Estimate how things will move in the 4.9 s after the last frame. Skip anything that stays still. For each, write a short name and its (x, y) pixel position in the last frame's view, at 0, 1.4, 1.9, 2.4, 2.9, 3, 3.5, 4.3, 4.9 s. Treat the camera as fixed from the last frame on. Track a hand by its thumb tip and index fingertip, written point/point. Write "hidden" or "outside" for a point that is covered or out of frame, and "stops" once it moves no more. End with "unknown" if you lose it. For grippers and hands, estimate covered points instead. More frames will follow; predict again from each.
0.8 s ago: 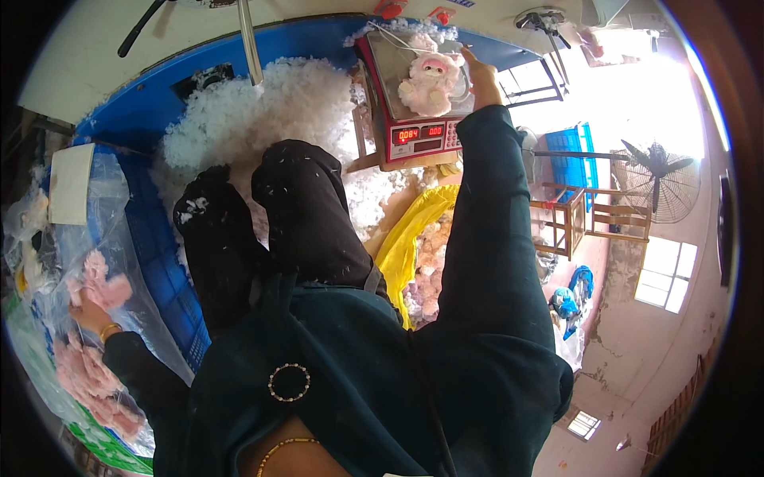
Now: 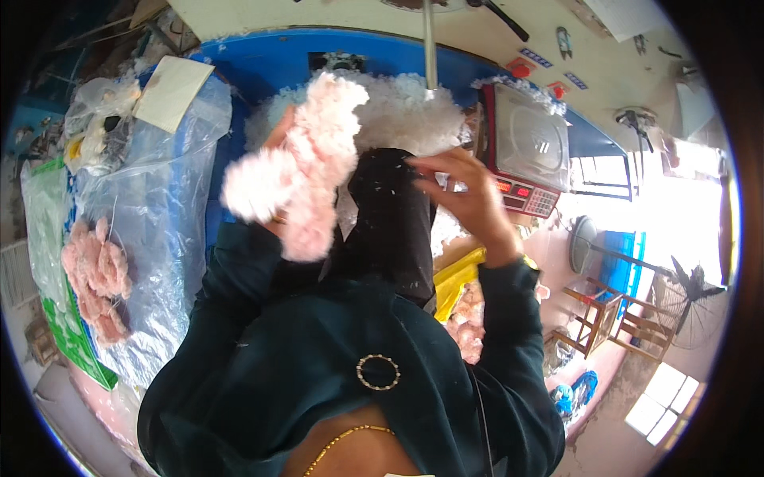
pink plush bunny doll: (306, 167) (413, 106) (414, 67) (437, 94) (427, 67) (422, 81) (418, 117) (425, 56) (408, 58)
left hand: (286, 110)/(328, 104) (406, 86)/(408, 75) (404, 37)/(419, 34) (401, 107)/(403, 81) (436, 99)/(412, 73) (429, 112)/(403, 88) (399, 86)/(405, 89) (436, 104)/(408, 94) (404, 69)/(413, 69)
right hand: (425, 188)/(420, 166) (435, 102)/(444, 86) (438, 26)/(445, 22) (448, 88)/(447, 81) (436, 16)/(440, 25) (436, 28)/(442, 33) (439, 119)/(415, 109) (419, 21)/(431, 27) (419, 15)/(428, 27)

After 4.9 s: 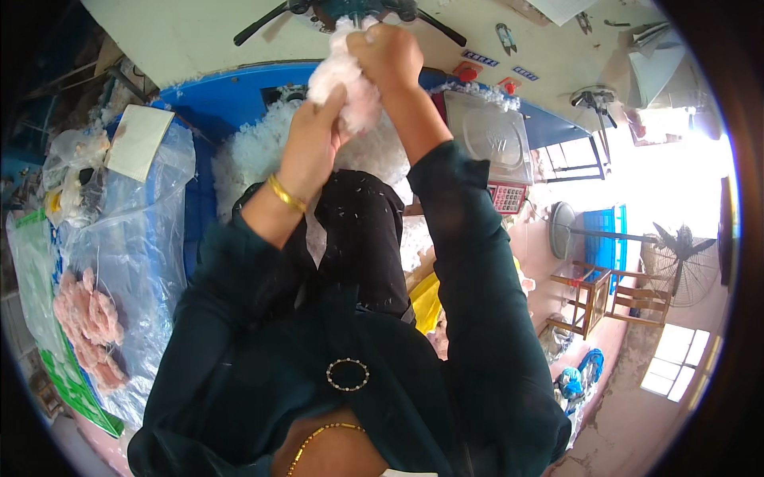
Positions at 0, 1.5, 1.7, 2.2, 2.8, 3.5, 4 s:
pink plush bunny doll: (346, 86) (350, 120) (355, 108) (347, 89) (349, 76) (371, 128) (338, 104)
left hand: (342, 98)/(352, 96) (338, 134)/(359, 118) (363, 132)/(370, 124) (369, 125)/(363, 106) (357, 127)/(359, 115) (341, 101)/(376, 109) (364, 131)/(349, 100)
right hand: (353, 41)/(364, 50) (356, 95)/(379, 101) (365, 97)/(389, 104) (360, 73)/(370, 85) (360, 67)/(373, 80) (377, 95)/(389, 113) (342, 155)/(362, 85)

